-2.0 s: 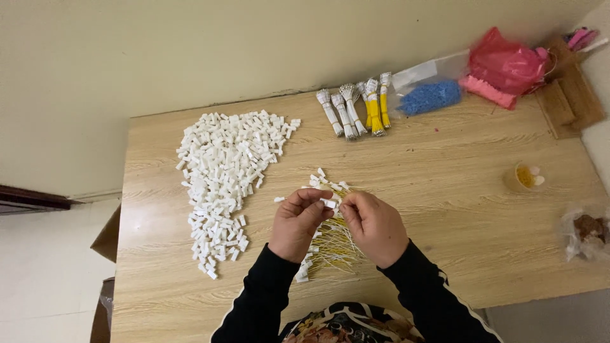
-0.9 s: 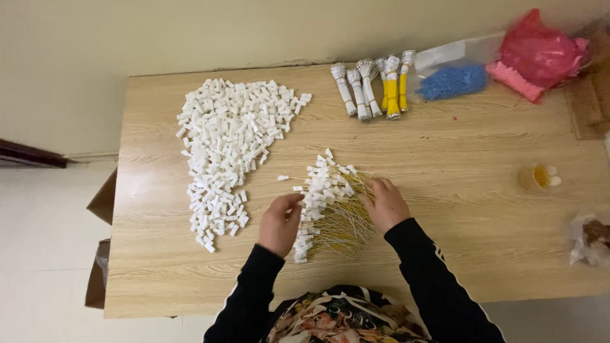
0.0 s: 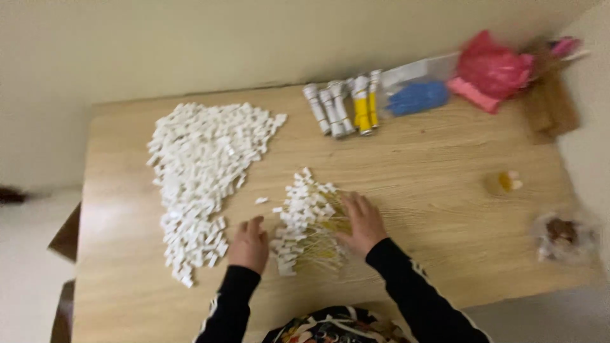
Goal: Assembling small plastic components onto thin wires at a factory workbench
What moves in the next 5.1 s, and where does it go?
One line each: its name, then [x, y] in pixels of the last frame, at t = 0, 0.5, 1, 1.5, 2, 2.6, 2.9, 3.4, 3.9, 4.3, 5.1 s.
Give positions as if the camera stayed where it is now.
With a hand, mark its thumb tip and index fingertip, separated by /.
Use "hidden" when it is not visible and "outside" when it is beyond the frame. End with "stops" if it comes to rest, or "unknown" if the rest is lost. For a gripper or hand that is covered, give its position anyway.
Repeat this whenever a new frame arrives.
clear plastic bag of blue parts: [417, 88] [417, 88] [417, 88] [417, 88] [417, 88] [417, 88] [417, 88] [417, 88] [417, 88] [418, 87] [423, 111]
yellow wire bundle: [374, 99] [374, 99] [374, 99] [374, 99] [374, 99] [374, 99] [374, 99] [374, 99] [374, 99] [374, 99] [382, 129]
yellow wire bundle: [361, 106] [361, 106] [361, 106] [361, 106] [361, 106] [361, 106] [361, 106] [361, 106] [361, 106] [361, 106] [367, 132]
bunch of yellow wires with white connectors: [310, 221] [317, 220] [319, 217] [318, 216] [316, 209] stops
left hand: [262, 233]/[260, 218] [251, 188]/[247, 183] [306, 193]/[308, 187] [263, 229]/[262, 213] [234, 231]/[229, 215] [270, 216]/[265, 198] [268, 209]/[264, 192] stops
right hand: [336, 234]/[342, 196] [323, 267]/[319, 230] [321, 256]/[317, 230] [308, 279]/[310, 242] [314, 251]/[314, 227] [281, 168]/[283, 148] [256, 121]/[269, 107] [229, 129]/[242, 112] [288, 101]/[290, 82] [389, 103]/[401, 91] [389, 138]/[403, 124]

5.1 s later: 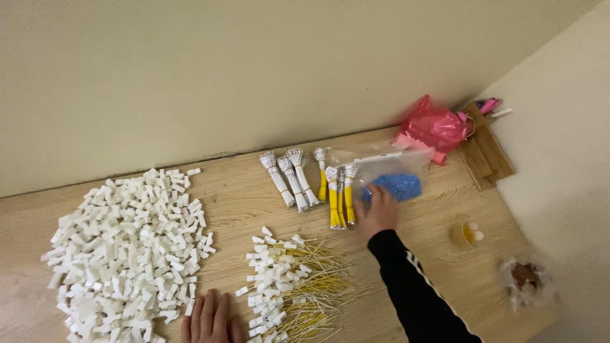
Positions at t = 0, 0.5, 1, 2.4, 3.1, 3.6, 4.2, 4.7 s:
clear plastic bag of blue parts: [389, 174] [388, 177] [388, 177] [388, 179] [408, 235] [421, 229] [416, 222] [415, 221]
yellow wire bundle: [349, 193] [345, 181] [347, 153] [336, 176] [336, 176] [336, 176] [356, 158] [361, 172]
yellow wire bundle: [334, 198] [333, 184] [330, 160] [321, 169] stops
right hand: [358, 202]/[369, 186] [337, 202]/[350, 167] [325, 173]/[345, 138] [356, 198]/[358, 193] [422, 289]/[416, 278] [351, 203]/[349, 196] [348, 172]/[351, 177] [355, 183]/[355, 189]

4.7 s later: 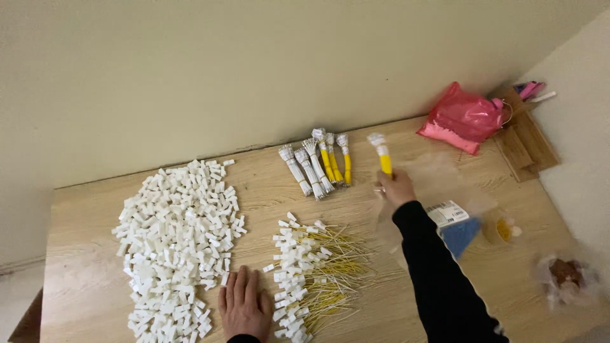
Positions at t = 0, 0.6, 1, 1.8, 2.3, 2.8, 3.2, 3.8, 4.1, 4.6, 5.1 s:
clear plastic bag of blue parts: [440, 212] [434, 223] [433, 248] [421, 266] [415, 276] [428, 280] [432, 289] [429, 289] [422, 283] [421, 267] [422, 265]
yellow wire bundle: [384, 162] [416, 197] [419, 243] [376, 169] [356, 158] stops
left hand: [261, 293]/[255, 272] [369, 284]/[348, 245] [398, 279]/[403, 264] unknown
right hand: [378, 173]/[378, 179] [408, 220]/[411, 216] [417, 259]/[409, 254] [368, 179]/[367, 185] [369, 192]/[372, 178] [413, 340]/[421, 292] outside/[396, 318] [422, 342]/[420, 342] outside [424, 296]/[427, 276] outside

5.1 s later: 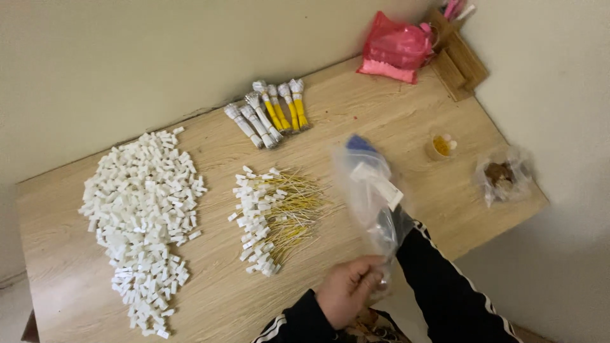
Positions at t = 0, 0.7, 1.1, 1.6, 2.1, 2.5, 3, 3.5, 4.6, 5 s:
clear plastic bag of blue parts: [367, 191] [355, 180] [357, 164] [356, 135] [339, 96] [335, 94] [349, 79] [314, 86] [318, 94] [318, 94]
bunch of yellow wires with white connectors: [274, 215] [274, 215] [274, 215] [274, 215] [274, 215] [274, 215] [274, 215] [274, 215] [278, 225] [274, 258]
handful of small blue parts: hidden hidden hidden [379, 159] [369, 185] [340, 196] [344, 190] [346, 187] [351, 197] [351, 197]
left hand: [377, 276]/[387, 264] [351, 245]/[347, 224] [342, 153]/[307, 157] [313, 119]/[317, 125] [317, 90]/[295, 77] [311, 86]/[293, 74] [337, 67]/[327, 45] [283, 92]/[270, 78] [286, 203]/[273, 184] [281, 236]/[265, 214]
right hand: [361, 273]/[368, 268] [333, 212]/[336, 215] [350, 173]/[348, 177] [384, 141]/[375, 147] [358, 175]/[356, 182] [344, 183]/[346, 182] [349, 185]/[346, 181] [349, 188]/[345, 184] [330, 220]/[333, 213] [328, 226]/[329, 219]

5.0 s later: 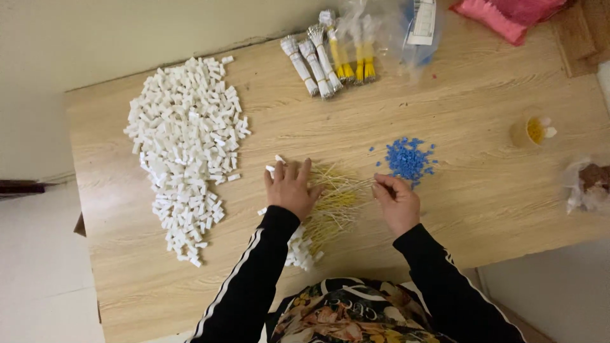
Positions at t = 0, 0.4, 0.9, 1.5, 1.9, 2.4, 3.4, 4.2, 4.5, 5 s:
bunch of yellow wires with white connectors: [315, 210] [312, 216] [312, 216] [312, 216] [306, 200] [295, 134] stops
wire pair with white connector: hidden hidden hidden hidden hidden hidden hidden hidden [306, 173] [301, 184]
left hand: [322, 188]/[308, 161] [311, 170]/[317, 167] [321, 173]/[324, 164] [299, 167]/[297, 152] [299, 216]/[267, 198] [289, 145]/[259, 130] [294, 219]/[289, 202] [312, 189]/[305, 180] [307, 181]/[302, 173] [305, 192]/[298, 183]
right hand: [374, 187]/[376, 180] [371, 183]/[372, 179] [368, 179]/[368, 174] [360, 183]/[357, 178] [323, 241]/[324, 241] [308, 163]/[310, 161] [373, 120]/[366, 115] [382, 165]/[382, 159] [344, 190]/[342, 182] [343, 195]/[335, 185]

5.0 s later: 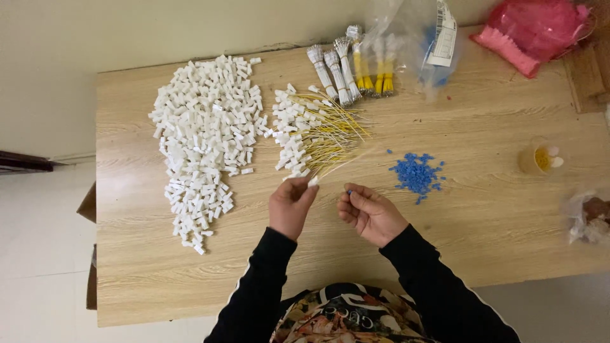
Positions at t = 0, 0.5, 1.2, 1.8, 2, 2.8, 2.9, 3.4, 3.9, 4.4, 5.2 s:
wire pair with white connector: [315, 181] [334, 187] [329, 188] [338, 192] [341, 191] [343, 192] [343, 191] [307, 211] [299, 211] stops
left hand: [317, 189]/[311, 180] [330, 194]/[332, 187] [331, 195]/[327, 187] [338, 199]/[333, 192] [342, 201]/[336, 195] [341, 198]/[337, 194] [341, 199]/[337, 195] [306, 216]/[306, 211] [311, 197]/[304, 186] [302, 189]/[293, 177] [300, 160]/[293, 154]
right hand: [353, 196]/[347, 186] [351, 192]/[348, 183] [347, 195]/[347, 185] [344, 192]/[344, 184] [344, 193]/[345, 184] [351, 199]/[346, 185] [351, 201]/[346, 186] [380, 161]/[385, 155] [382, 159]/[388, 161] [358, 189]/[357, 185] [351, 194]/[354, 189]

